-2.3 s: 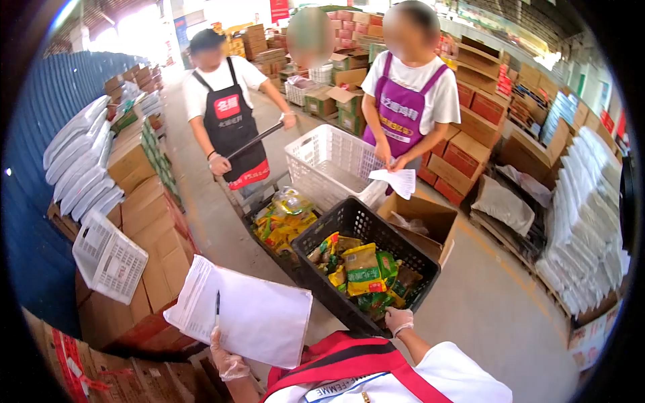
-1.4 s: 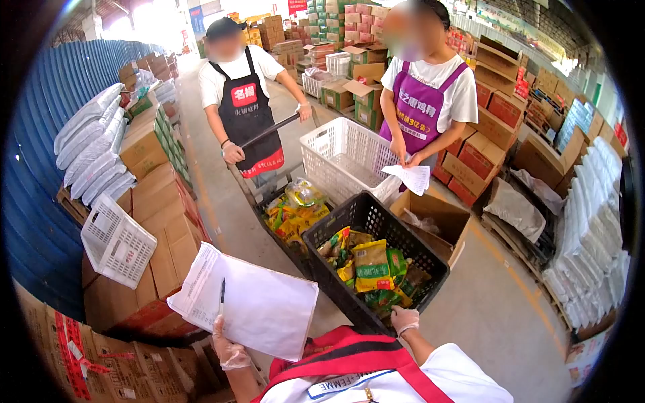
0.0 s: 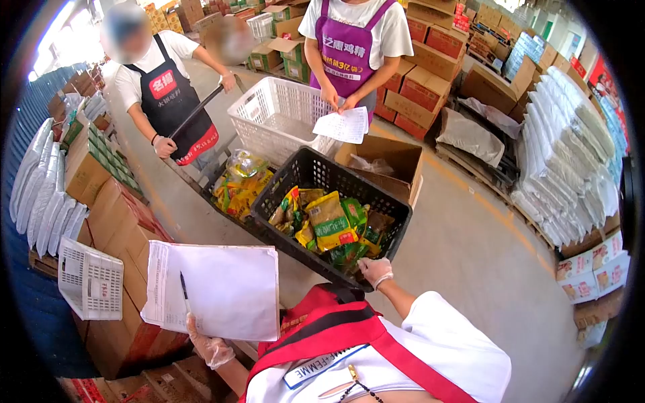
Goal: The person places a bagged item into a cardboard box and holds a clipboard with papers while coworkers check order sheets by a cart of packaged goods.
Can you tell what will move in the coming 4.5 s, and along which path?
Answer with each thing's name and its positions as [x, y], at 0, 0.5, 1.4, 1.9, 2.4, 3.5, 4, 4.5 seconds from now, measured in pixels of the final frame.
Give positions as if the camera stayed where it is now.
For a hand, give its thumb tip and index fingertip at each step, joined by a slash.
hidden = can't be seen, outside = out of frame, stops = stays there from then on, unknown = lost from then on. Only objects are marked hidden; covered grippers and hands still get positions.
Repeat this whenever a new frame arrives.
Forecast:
clipboard with papers and pen: [213, 290] [214, 288] [214, 288] [215, 289] [214, 290] [164, 294] [158, 283] [158, 278]
black plastic crate of packaged food: [333, 217] [332, 216] [332, 216] [331, 215] [331, 218] [206, 239] [206, 239] [326, 220]
left hand: [189, 317]/[196, 306] [191, 314]/[195, 304] [192, 315]/[195, 304] [193, 315]/[196, 305] [192, 320]/[195, 308] [157, 328]/[153, 319] [143, 317]/[147, 306] [141, 314]/[146, 300]
right hand: [360, 262]/[364, 264] [360, 262]/[365, 264] [361, 263]/[365, 264] [361, 263]/[365, 262] [363, 264]/[365, 263] [53, 130]/[47, 114] [91, 143]/[78, 128] [358, 270]/[360, 268]

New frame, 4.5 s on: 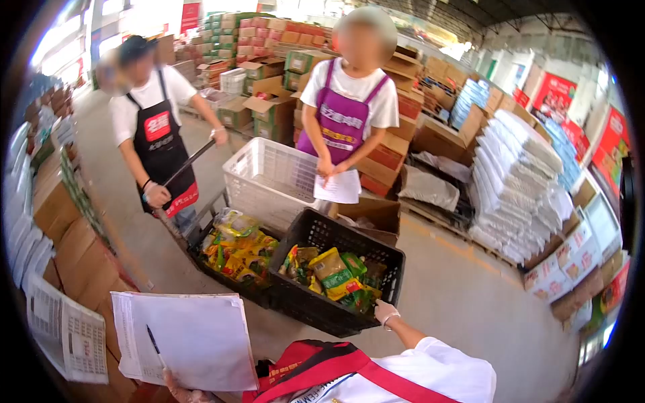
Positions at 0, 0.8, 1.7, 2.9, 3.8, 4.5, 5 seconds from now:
clipboard with papers and pen: [184, 341] [240, 332] [236, 343] [232, 339] [232, 339] [223, 338] [225, 340]
left hand: [174, 384]/[168, 367] [218, 364]/[221, 351] [216, 378]/[216, 364] [211, 372]/[214, 360] [207, 380]/[216, 366] [203, 375]/[224, 364] [211, 378]/[215, 364]
right hand: [375, 309]/[374, 307] [374, 309]/[373, 305] [374, 309]/[373, 305] [375, 309]/[374, 305] [373, 309]/[371, 305] [363, 299]/[363, 297] [390, 298]/[405, 283]

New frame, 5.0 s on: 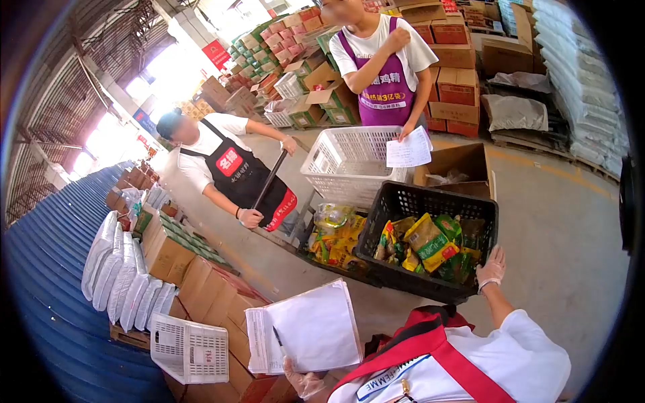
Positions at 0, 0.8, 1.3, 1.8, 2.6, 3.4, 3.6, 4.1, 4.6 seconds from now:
clipboard with papers and pen: [304, 329] [312, 324] [309, 331] [299, 342] [307, 340] [310, 331] [313, 327] [317, 326] [323, 317]
left hand: [286, 362]/[297, 351] [291, 356]/[301, 347] [290, 361]/[294, 352] [284, 367]/[285, 360] [290, 364]/[290, 356] [289, 362]/[300, 352] [290, 357]/[301, 347] [292, 355]/[299, 347] [297, 339]/[299, 331]
right hand: [482, 261]/[495, 242] [475, 286]/[501, 250] [487, 256]/[492, 268] [476, 281]/[497, 253] [488, 274]/[498, 251] [487, 274]/[501, 252] [487, 273]/[501, 251] [483, 273]/[501, 252] [480, 277]/[496, 253]

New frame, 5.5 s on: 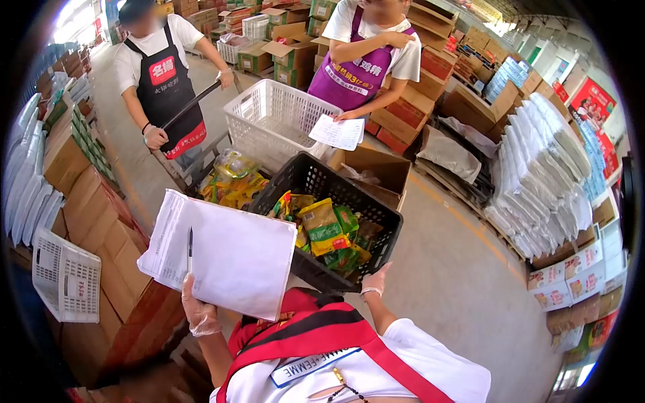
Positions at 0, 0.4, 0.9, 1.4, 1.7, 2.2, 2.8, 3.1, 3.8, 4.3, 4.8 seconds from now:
clipboard with papers and pen: [222, 254] [221, 260] [216, 265] [216, 262] [215, 262] [213, 266] [201, 275] [201, 275] [195, 277] [190, 281] [189, 283]
left hand: [189, 274]/[196, 266] [189, 278]/[195, 270] [186, 283]/[190, 275] [186, 282]/[189, 274] [186, 282]/[188, 275] [184, 289]/[187, 279] [174, 297]/[180, 290] [173, 298]/[180, 290] [170, 302]/[178, 293] [167, 308]/[173, 299] [165, 309]/[173, 299]
right hand: [370, 276]/[394, 263] [366, 277]/[394, 262] [371, 279]/[393, 261] [369, 276]/[394, 262] [371, 279]/[393, 261] [370, 278]/[394, 261] [369, 279]/[392, 262] [369, 276]/[392, 260] [362, 264]/[365, 258] [360, 269]/[363, 257] [363, 282]/[363, 271]

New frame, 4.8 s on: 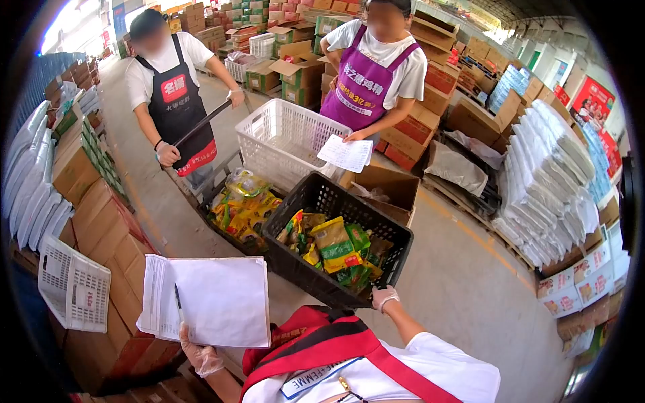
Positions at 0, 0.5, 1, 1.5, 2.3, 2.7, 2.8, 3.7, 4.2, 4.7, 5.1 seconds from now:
clipboard with papers and pen: [206, 300] [204, 303] [201, 309] [206, 307] [207, 317] [207, 325] [206, 323] [228, 347] [263, 348] [280, 352] [295, 367]
black plastic crate of packaged food: [337, 240] [336, 240] [336, 239] [337, 238] [337, 238] [337, 239] [338, 239] [339, 243] [334, 247] [326, 245] [323, 241]
left hand: [181, 326]/[189, 316] [183, 330]/[188, 320] [182, 332]/[185, 324] [187, 336]/[189, 326] [190, 346]/[192, 339] [197, 360]/[194, 351] [192, 355]/[193, 346] [216, 375]/[216, 364] [251, 376]/[248, 368] [275, 379]/[269, 374] [293, 388]/[287, 382]
right hand: [375, 298]/[376, 288] [374, 303]/[373, 297] [375, 290]/[376, 284] [375, 301]/[374, 296] [372, 301]/[368, 297] [371, 291]/[366, 289] [374, 287]/[369, 286] [379, 290]/[378, 286] [371, 295]/[365, 280] [349, 286]/[339, 271] [335, 275]/[328, 263]

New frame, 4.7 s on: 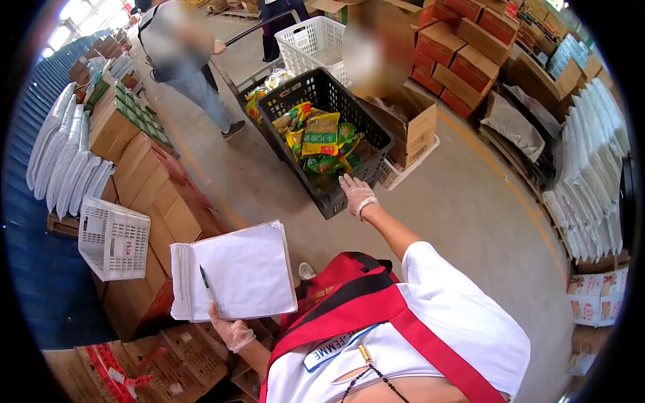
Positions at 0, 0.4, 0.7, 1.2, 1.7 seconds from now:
clipboard with papers and pen: [234, 272] [258, 300] [252, 308] [253, 308] [249, 294]
left hand: [215, 306]/[214, 298] [246, 328]/[245, 319] [246, 330]/[242, 322] [245, 330]/[242, 324] [243, 323]/[240, 316]
right hand: [354, 199]/[342, 176] [341, 186]/[333, 169] [348, 184]/[339, 165] [351, 191]/[346, 169] [352, 180]/[343, 157]

